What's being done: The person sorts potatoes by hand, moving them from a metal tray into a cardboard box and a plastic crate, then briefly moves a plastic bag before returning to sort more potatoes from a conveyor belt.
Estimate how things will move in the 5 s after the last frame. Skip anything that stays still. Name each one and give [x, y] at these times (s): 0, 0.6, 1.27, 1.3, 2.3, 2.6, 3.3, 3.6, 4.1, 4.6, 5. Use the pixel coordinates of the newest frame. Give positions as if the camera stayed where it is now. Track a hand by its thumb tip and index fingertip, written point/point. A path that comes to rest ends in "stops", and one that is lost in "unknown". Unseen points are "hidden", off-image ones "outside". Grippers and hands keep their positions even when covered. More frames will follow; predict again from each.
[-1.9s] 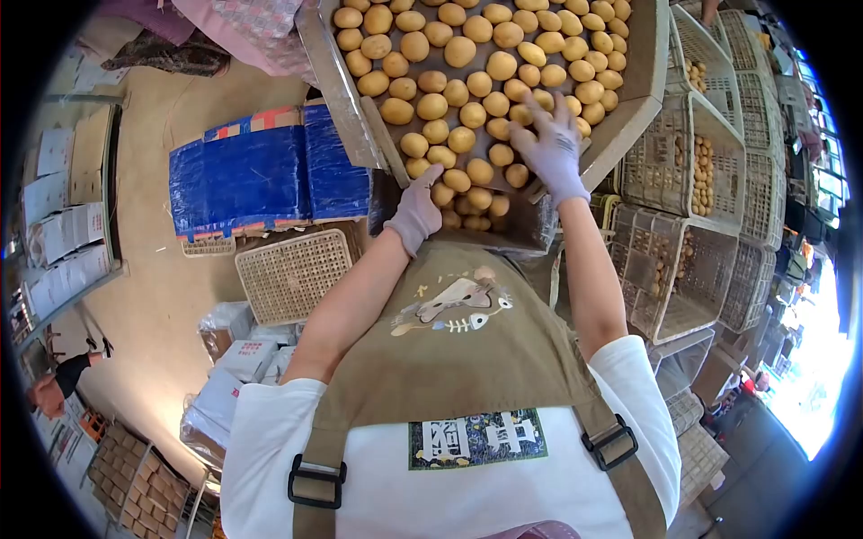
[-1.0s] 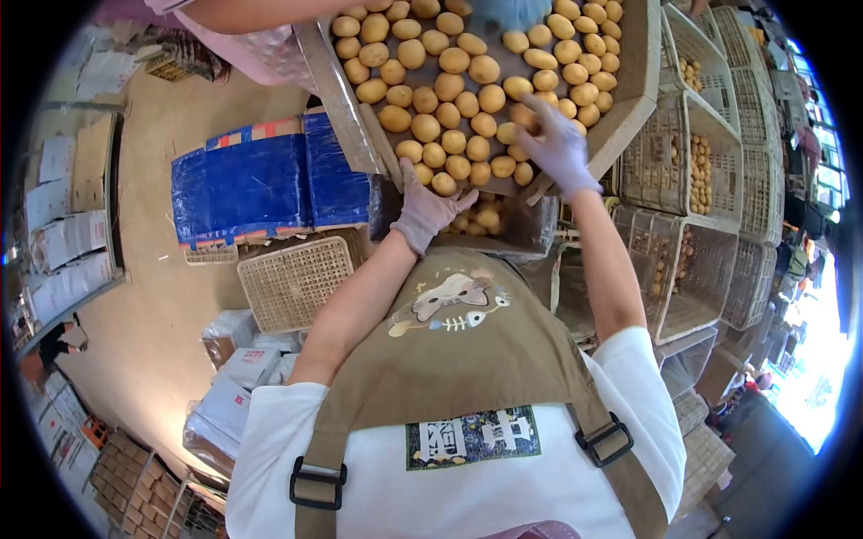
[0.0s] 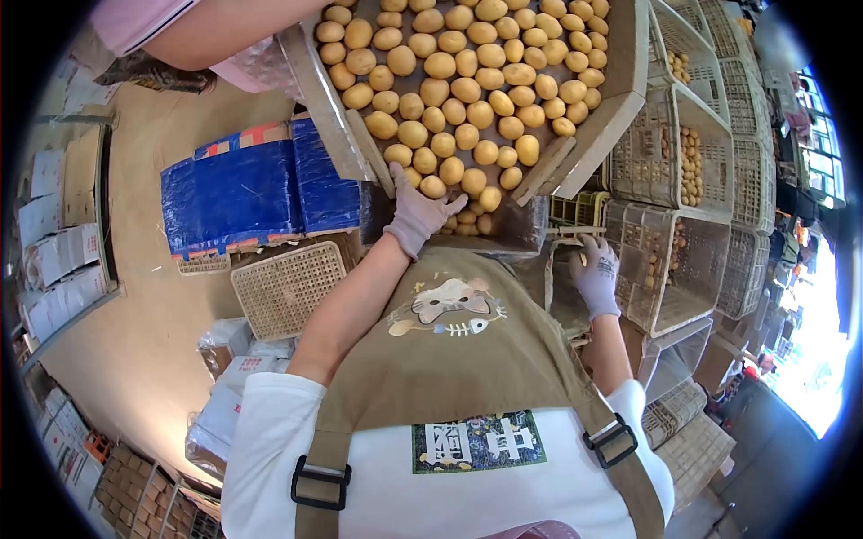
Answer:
small yellow potato: hidden hidden hidden hidden hidden hidden hidden [508, 111] [508, 129] [596, 228] hidden
left hand: [393, 159]/[439, 158] [403, 171]/[418, 170] [409, 164]/[425, 163] [413, 165]/[427, 162] [400, 165]/[428, 165] [389, 162]/[426, 168] [394, 157]/[434, 159] stops
right hand: [577, 253]/[582, 235] [468, 183]/[458, 148] [502, 151]/[496, 131] [512, 148]/[507, 130] [471, 183]/[463, 142] [488, 127]/[492, 106] [474, 147]/[474, 119] [505, 138]/[503, 115] [504, 138]/[503, 111] [569, 247]/[579, 225] [535, 128]/[542, 106]

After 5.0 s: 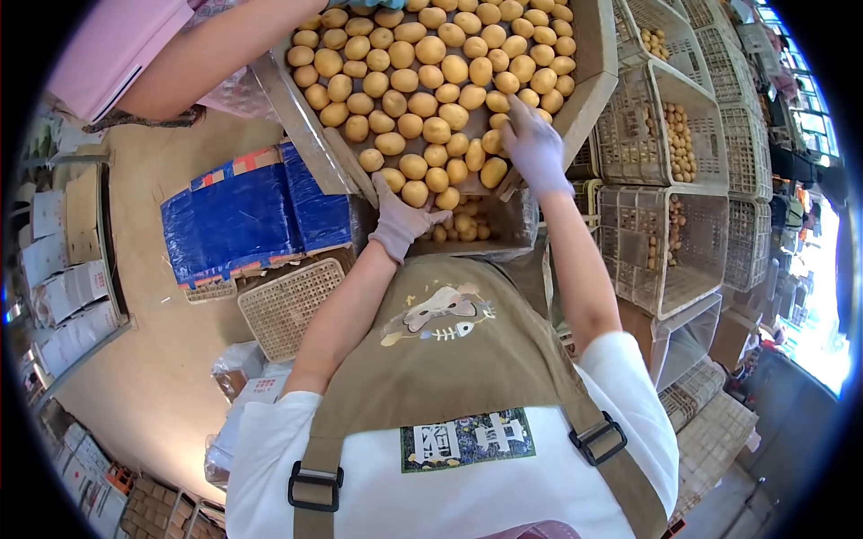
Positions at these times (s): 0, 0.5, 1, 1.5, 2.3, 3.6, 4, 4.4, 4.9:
oval yellow potato: hidden [512, 119] [506, 139] hidden hidden hidden hidden hidden hidden
large yellow potato: hidden hidden [529, 98] [502, 103] [525, 102] [573, 196] hidden hidden hidden
right hand: [506, 122]/[511, 100] [520, 131]/[517, 99] [501, 149]/[510, 123] [497, 116]/[501, 91] [539, 112]/[527, 101] [592, 201]/[566, 180] [529, 175]/[531, 154] [445, 132]/[449, 104] [439, 177]/[426, 150]

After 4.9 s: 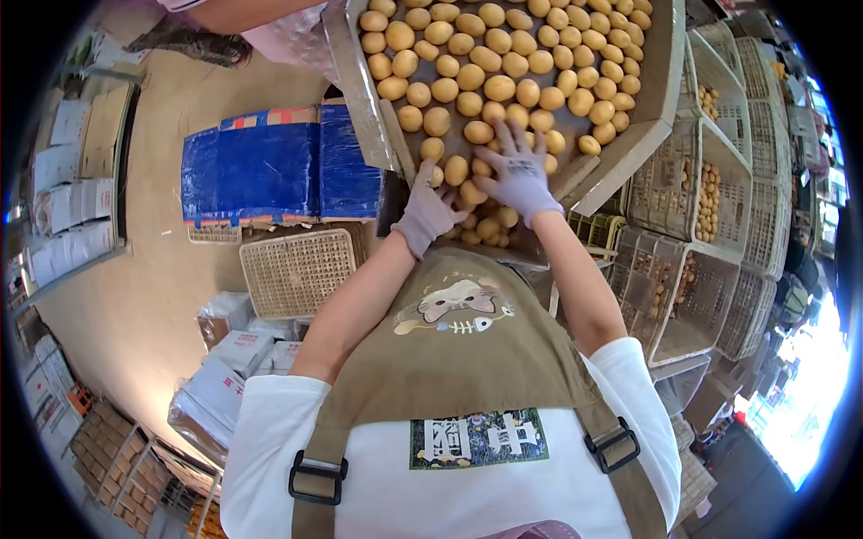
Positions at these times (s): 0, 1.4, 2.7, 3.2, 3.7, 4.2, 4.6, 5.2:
small yellow potato: hidden hidden hidden [500, 68] [598, 283] hidden hidden hidden
left hand: [425, 155]/[453, 165] [414, 154]/[458, 161] [437, 172]/[447, 172] [425, 158]/[465, 154] [467, 175]/[453, 154] [439, 164]/[452, 170] stops
right hand: [483, 177]/[476, 148] [432, 73]/[430, 60] [525, 132]/[541, 106] [500, 75]/[501, 57] [605, 275]/[618, 257] [511, 161]/[520, 138] [499, 195]/[500, 153] [543, 142]/[548, 126]

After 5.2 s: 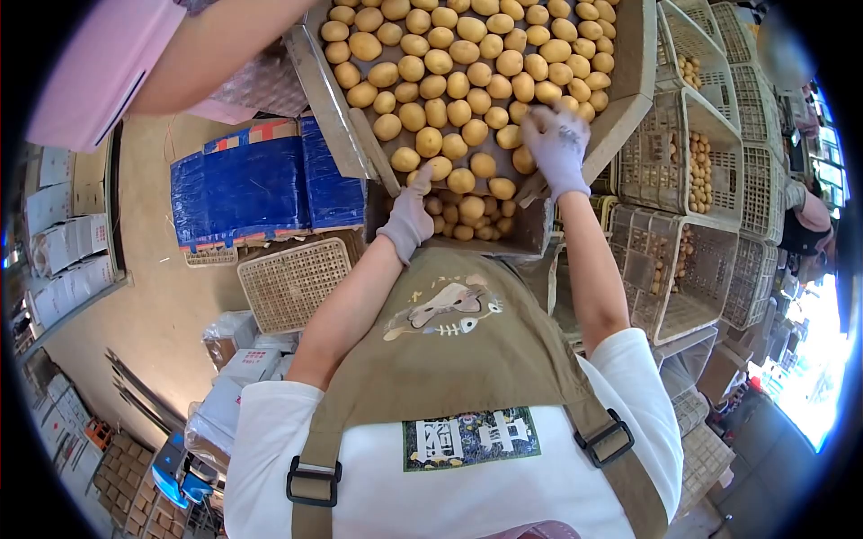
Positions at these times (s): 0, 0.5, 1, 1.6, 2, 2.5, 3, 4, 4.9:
left hand: [423, 168]/[427, 169] [421, 164]/[437, 166] [396, 160]/[442, 158] [450, 216]/[438, 178] [401, 161]/[440, 157] [415, 161]/[441, 150] [425, 176]/[437, 157] [397, 160]/[446, 159] [398, 164]/[429, 158]
right hand: [520, 131]/[523, 114] [451, 148]/[448, 124] [464, 180]/[460, 143] [466, 159]/[454, 127] [500, 140]/[498, 123] unknown

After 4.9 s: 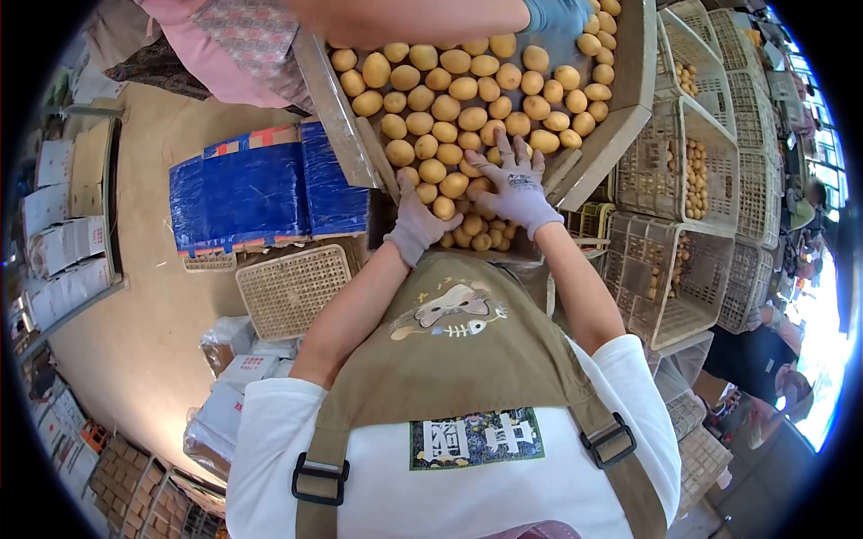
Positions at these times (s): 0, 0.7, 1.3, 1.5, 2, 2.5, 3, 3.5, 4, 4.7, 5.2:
white cardboard box with plastic liner: [216, 429] [216, 429] [216, 429] [216, 429] [216, 429] [216, 429] [216, 429] [216, 429] [216, 429] [254, 459] [297, 399]
left hand: [402, 172]/[432, 166] [426, 180]/[435, 184] [399, 167]/[442, 169] [400, 171]/[439, 166] [420, 170]/[443, 173] [473, 184]/[423, 141] [434, 160]/[428, 157] [375, 262]/[385, 247] [310, 402]/[295, 398] [269, 449]/[267, 454] [337, 417]/[321, 407]
right hand: [476, 195]/[470, 156] [482, 141]/[489, 112] [479, 185]/[482, 143] [479, 185]/[482, 142] [441, 167]/[433, 135] [502, 176]/[490, 139] [495, 169]/[489, 137] [429, 173]/[424, 134] [432, 168]/[422, 134] [425, 177]/[420, 140] [424, 178]/[420, 139]

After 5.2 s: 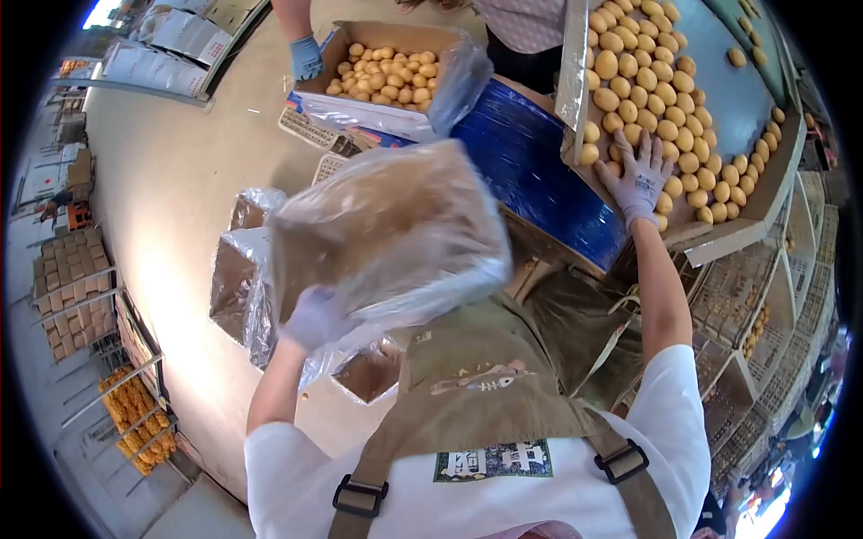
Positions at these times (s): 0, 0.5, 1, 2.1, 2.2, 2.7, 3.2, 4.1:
white cardboard box with plastic liner: [384, 243] [551, 198] [575, 220] [594, 226] [588, 230] [599, 232] stops
blemished yellow potato: hidden hidden hidden hidden hidden hidden [692, 185] [693, 209]
left hand: [362, 323]/[352, 302] [531, 239]/[528, 234] [536, 268]/[543, 251] [589, 144]/[610, 174] [588, 144]/[608, 174] [598, 150]/[601, 173] [584, 148]/[597, 184] [588, 151]/[603, 178]
right hand: [601, 162]/[619, 131] [601, 164]/[620, 130] [607, 163]/[627, 129] [608, 268]/[615, 248] [608, 275]/[607, 258] [672, 206]/[676, 196] [682, 184]/[697, 183] [710, 215]/[694, 191]

